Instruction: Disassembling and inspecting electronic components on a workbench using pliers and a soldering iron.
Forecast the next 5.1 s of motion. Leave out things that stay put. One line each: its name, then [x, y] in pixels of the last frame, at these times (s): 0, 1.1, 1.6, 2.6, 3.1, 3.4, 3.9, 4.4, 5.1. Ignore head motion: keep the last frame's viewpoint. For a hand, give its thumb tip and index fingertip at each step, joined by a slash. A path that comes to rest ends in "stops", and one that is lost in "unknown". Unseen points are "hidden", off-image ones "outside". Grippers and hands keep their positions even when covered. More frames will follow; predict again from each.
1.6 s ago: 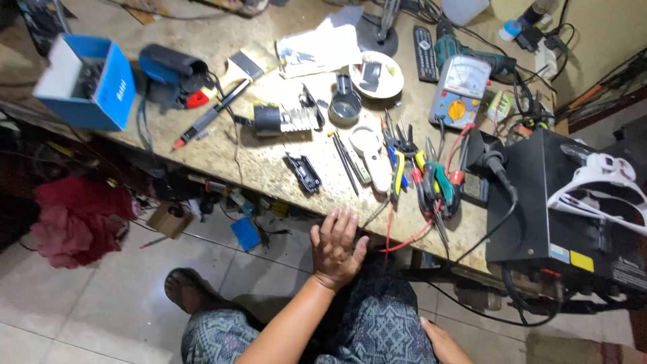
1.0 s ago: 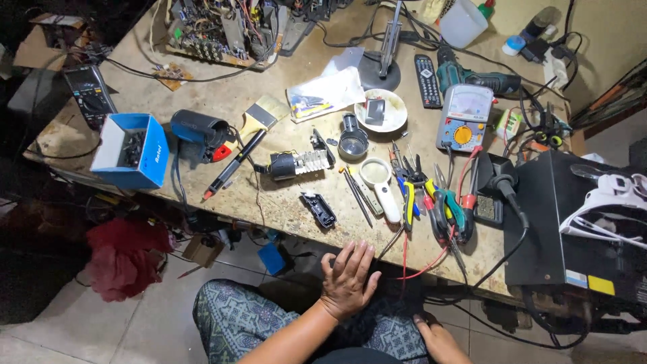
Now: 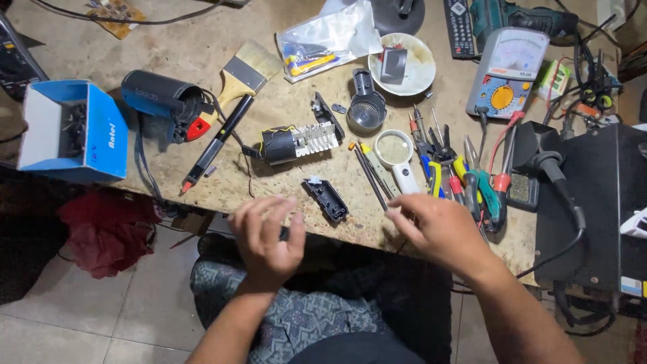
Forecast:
metal tweezers: [376, 174] [376, 174] [376, 174] [378, 187] [380, 196] [369, 210] [373, 204] [366, 170] [343, 175]
left hand: [298, 213]/[293, 202] [327, 218]/[333, 206] [331, 217]/[332, 204] [285, 158]/[284, 147] [304, 142]/[303, 136] [303, 142]/[301, 140] [302, 143]/[302, 139] [299, 140]/[300, 133] [301, 153]/[299, 156]
right hand: [390, 215]/[390, 206] [376, 201]/[383, 202] [375, 187]/[377, 183] [374, 185]/[379, 180] [378, 198]/[377, 184] [360, 208]/[363, 199] [373, 201]/[372, 196] [366, 170]/[365, 164] [339, 176]/[347, 167]

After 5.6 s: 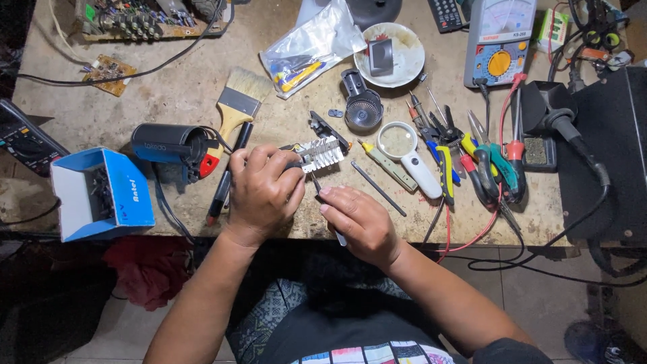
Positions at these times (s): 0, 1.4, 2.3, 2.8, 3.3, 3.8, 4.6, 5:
metal tweezers: [326, 203] [337, 194] [335, 193] [336, 192] [335, 193] [330, 199] stops
left hand: [304, 172]/[298, 176] [298, 157]/[299, 152] stops
right hand: [324, 218]/[317, 209] [327, 190]/[322, 184] [326, 187]/[320, 179] [327, 187]/[323, 179] [326, 187]/[320, 179] [321, 191]/[315, 183] stops

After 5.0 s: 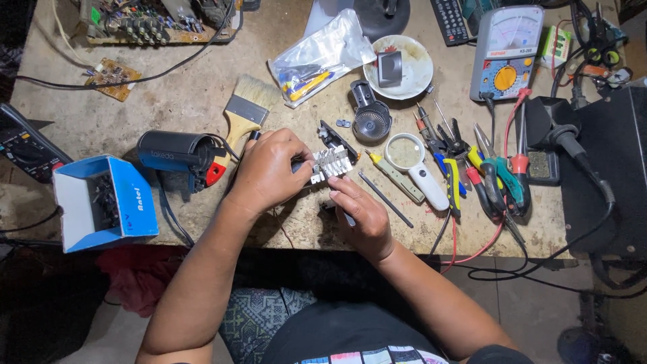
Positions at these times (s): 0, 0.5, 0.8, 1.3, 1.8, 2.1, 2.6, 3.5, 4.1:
metal tweezers: [345, 211] [360, 200] [369, 201] [382, 235] [399, 198] [398, 220] stops
green-handled long-nose pliers: [493, 168] [493, 168] [493, 168] [493, 168] [493, 168] [495, 167] [483, 169] [383, 222] [385, 235]
left hand: [309, 165]/[307, 162] [309, 161]/[309, 156] [299, 153]/[300, 143] [330, 193]/[325, 186] [338, 191]/[338, 182] [353, 193]/[346, 177] [361, 190]/[352, 179] [348, 190]/[346, 182] [346, 193]/[344, 189]
right hand: [333, 201]/[327, 195] [346, 192]/[343, 187] [349, 195]/[348, 191] [356, 224]/[357, 224] [403, 216]/[398, 207] [462, 184]/[473, 174] [485, 184]/[497, 191] [392, 233]/[398, 254] [395, 235]/[394, 266]

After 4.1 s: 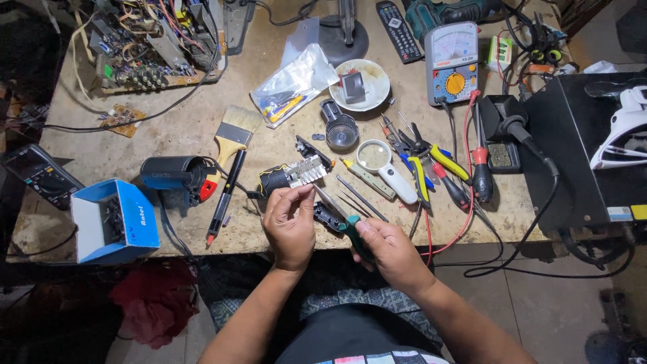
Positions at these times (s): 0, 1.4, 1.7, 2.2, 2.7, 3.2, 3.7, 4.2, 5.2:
metal tweezers: [356, 206] [356, 206] [356, 206] [351, 202] [359, 194] [362, 208] [321, 235] [324, 236] [311, 232]
green-handled long-nose pliers: [351, 223] [437, 150] stops
left hand: [312, 189]/[310, 185] [289, 204]/[288, 190] [283, 204]/[285, 194] [285, 203]/[281, 198] [283, 201]/[279, 198] [287, 199]/[284, 196] [294, 199]/[290, 196] [290, 199]/[284, 196] [290, 198]/[284, 197]
right hand: [358, 221]/[359, 249] [371, 210]/[377, 205] [362, 218]/[368, 213] [363, 213]/[366, 209] [377, 203]/[372, 182] [379, 232]/[363, 196] [327, 245]/[319, 239] [319, 232]/[313, 225] [313, 236]/[304, 229]

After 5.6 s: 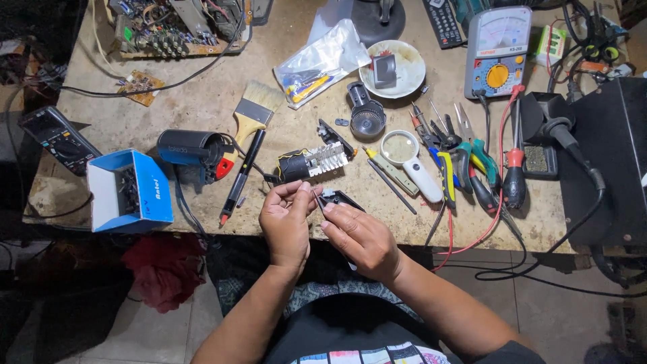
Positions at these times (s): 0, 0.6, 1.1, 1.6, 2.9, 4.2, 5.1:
metal tweezers: [334, 229] [335, 231] [350, 206] [350, 201] [349, 198] [348, 192] [350, 189]
left hand: [308, 184]/[302, 183] [309, 187]/[303, 184] [288, 161]/[285, 153] [309, 155]/[309, 153] [310, 154]/[312, 150] [311, 158]/[307, 157] [311, 161]/[310, 159]
right hand: [327, 235]/[319, 226] [327, 237]/[318, 226] [336, 196]/[328, 191] [339, 192]/[329, 189] [340, 189]/[329, 185] [341, 185]/[329, 182] [340, 181]/[335, 181]

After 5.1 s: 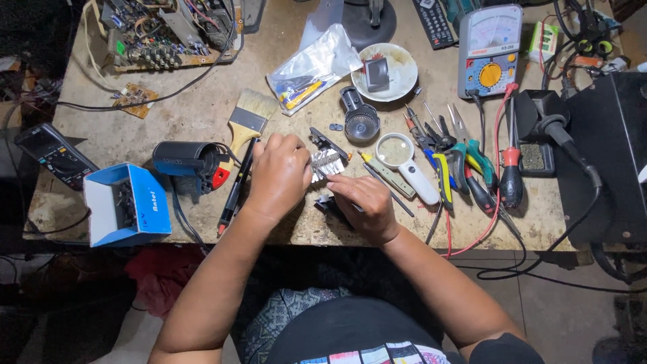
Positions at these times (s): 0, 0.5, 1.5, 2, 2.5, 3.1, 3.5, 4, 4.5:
hair dryer heating element with black motor: [317, 167] [321, 169] [307, 172] stops
metal tweezers: [344, 195] [403, 184] [407, 156] stops
left hand: [305, 167]/[304, 166] [307, 171]/[305, 168] [311, 181]/[312, 180] [309, 180]/[309, 180] [309, 193]/[296, 205] [306, 189]/[292, 201] stops
right hand: [333, 188]/[328, 189] [395, 186]/[389, 180] [322, 175]/[322, 172] [313, 173]/[316, 174] [310, 182]/[319, 177] stops

